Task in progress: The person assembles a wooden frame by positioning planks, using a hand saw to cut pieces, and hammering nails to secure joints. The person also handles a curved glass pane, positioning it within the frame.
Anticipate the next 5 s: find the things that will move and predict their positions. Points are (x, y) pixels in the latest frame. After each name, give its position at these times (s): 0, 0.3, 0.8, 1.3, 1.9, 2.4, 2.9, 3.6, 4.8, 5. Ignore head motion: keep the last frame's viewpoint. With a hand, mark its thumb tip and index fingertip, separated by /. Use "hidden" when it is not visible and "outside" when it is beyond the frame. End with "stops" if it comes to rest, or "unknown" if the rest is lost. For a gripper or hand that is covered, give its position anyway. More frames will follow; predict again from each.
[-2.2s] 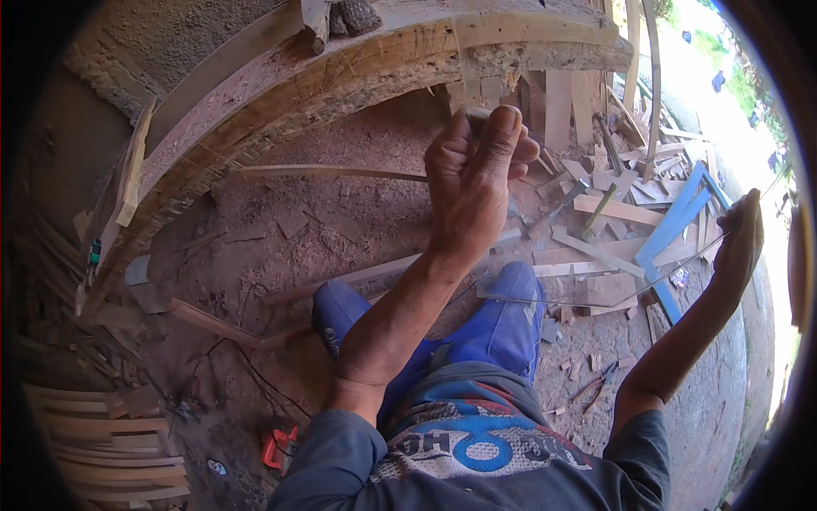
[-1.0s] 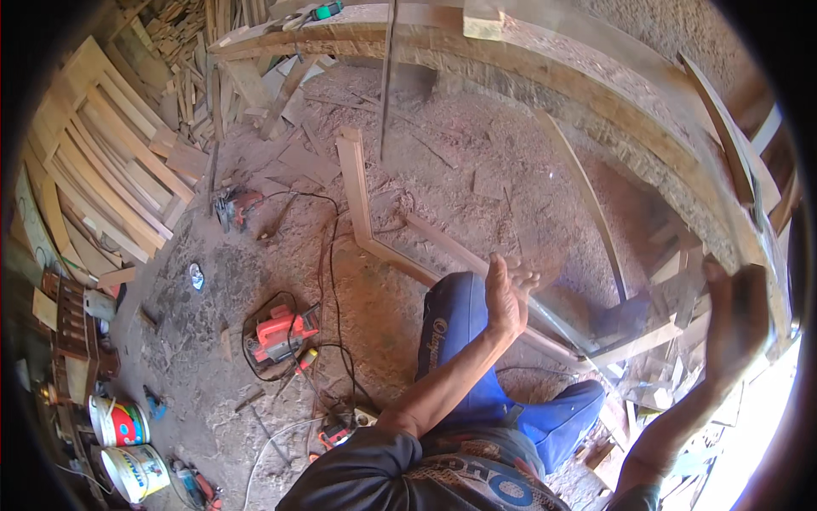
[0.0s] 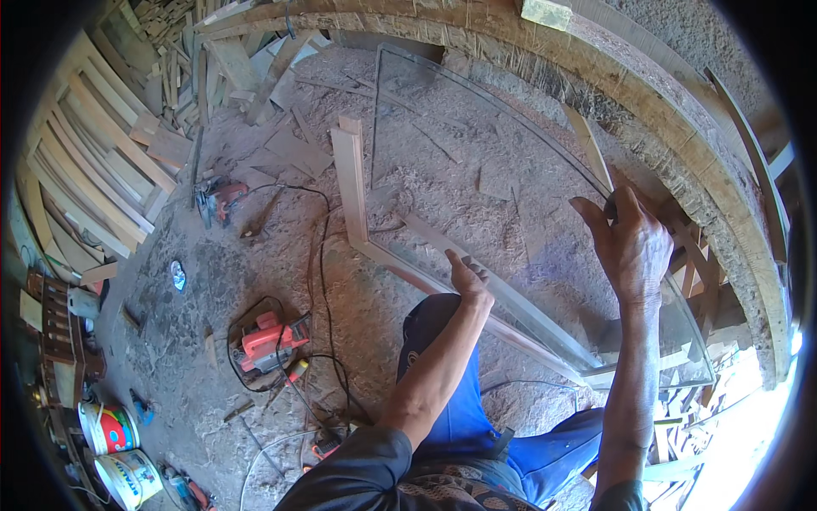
clear glass pane: (517, 204) (515, 205) (511, 204) (564, 266) (551, 269) (559, 265) (564, 268) (528, 333) (615, 410) (565, 405)
left hand: (444, 251)/(470, 258) (442, 251)/(466, 260) (439, 252)/(464, 263) (432, 239)/(451, 256) (427, 233)/(447, 243) (436, 230)/(459, 235) (429, 233)/(448, 238) (384, 299)/(396, 291) (443, 256)/(374, 243) (423, 295)/(355, 272)
right hand: (581, 204)/(616, 215) (576, 197)/(613, 209) (575, 192)/(609, 204) (551, 174)/(577, 173) (551, 171)/(581, 170) (550, 168)/(583, 162) (558, 168)/(587, 165) (577, 251)/(595, 241) (663, 468)/(694, 429) (731, 468)/(733, 450)

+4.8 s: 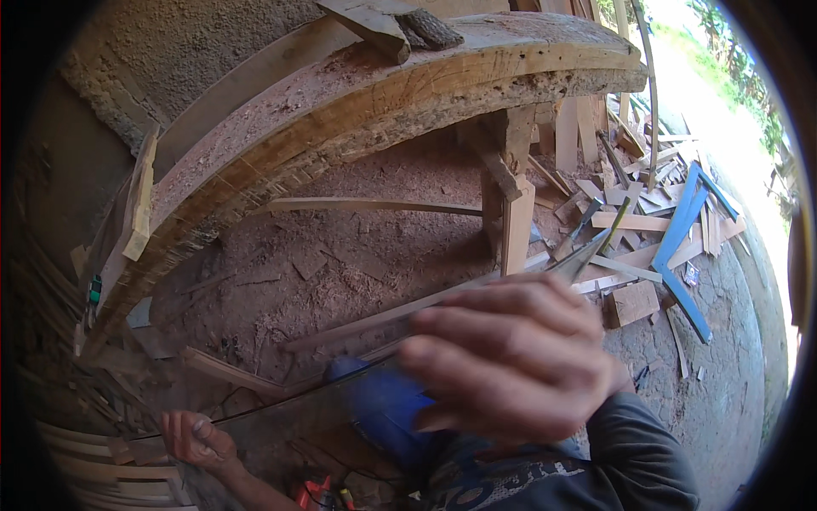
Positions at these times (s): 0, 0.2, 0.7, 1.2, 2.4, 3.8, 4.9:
clear glass pane: (370, 390) (420, 381) (428, 393) (440, 392) (351, 411) (274, 324) (392, 275)
U-shaped wooden frame: (383, 351) (383, 351) (396, 345) (389, 361) (404, 355) (409, 348) (411, 349)
left hand: (194, 420)/(201, 427) (197, 441)/(205, 444) (200, 468)/(207, 464) (191, 464)/(200, 457) (211, 427)/(216, 435) (119, 380)/(150, 373) (119, 392)/(129, 380)
right hand: (452, 401)/(441, 338) (692, 186)/(672, 172) (519, 215)/(522, 197) (577, 243)/(560, 237) (635, 256)/(595, 231) (649, 146)/(646, 147) (608, 121)/(590, 134)

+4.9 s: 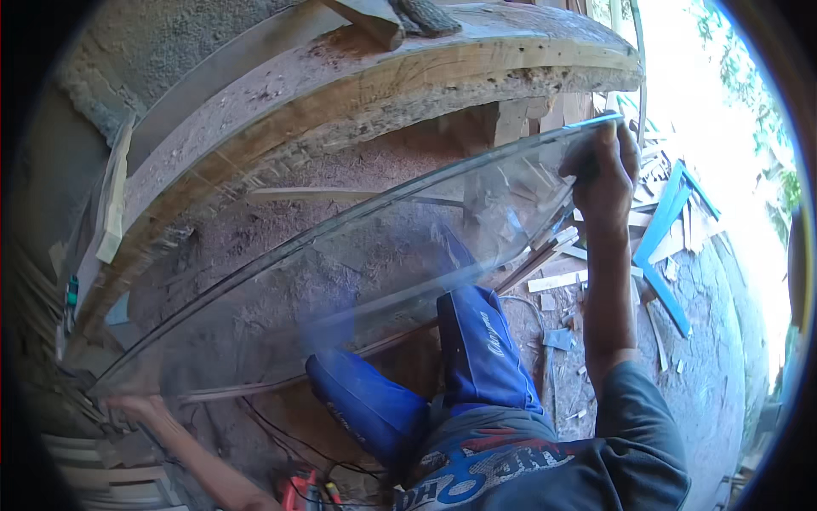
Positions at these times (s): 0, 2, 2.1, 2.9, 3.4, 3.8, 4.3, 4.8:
clear glass pane: (377, 275) (295, 344) (295, 342) (286, 343) (289, 337) (281, 336) (271, 337) (274, 335)
left hand: (102, 401)/(111, 386) (135, 402)/(141, 393) (135, 400)/(140, 389) (132, 398)/(134, 381) (129, 401)/(135, 383) (127, 396)/(133, 378) (127, 395)/(144, 379) (127, 397)/(148, 386)
right hand: (606, 123)/(585, 135) (604, 182)/(605, 173) (603, 180)/(604, 174) (616, 175)/(608, 170) (614, 172)/(610, 166) (609, 167)/(609, 165) (601, 158)/(599, 164) (610, 160)/(607, 160)

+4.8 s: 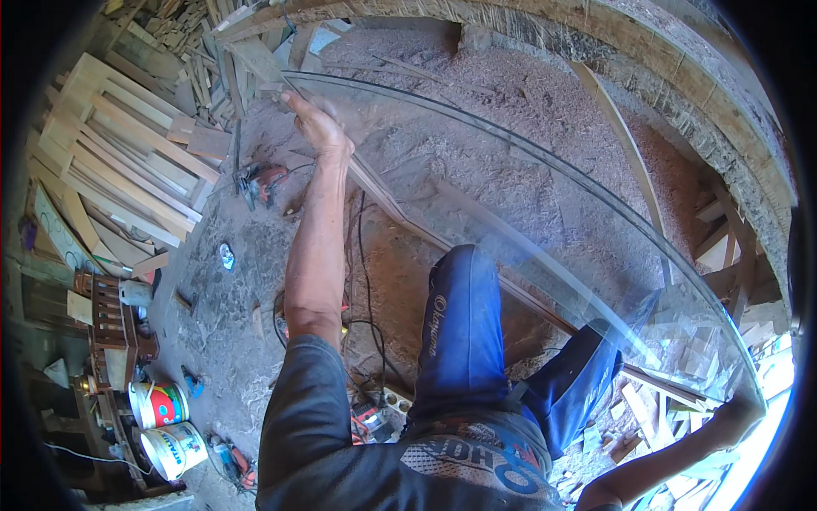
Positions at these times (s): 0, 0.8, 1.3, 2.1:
clear glass pane: (523, 211) (518, 211) (517, 212) (512, 194)
right hand: (749, 400)/(748, 396) (749, 401)/(742, 406) (756, 397)/(748, 403) (766, 394)/(758, 402)

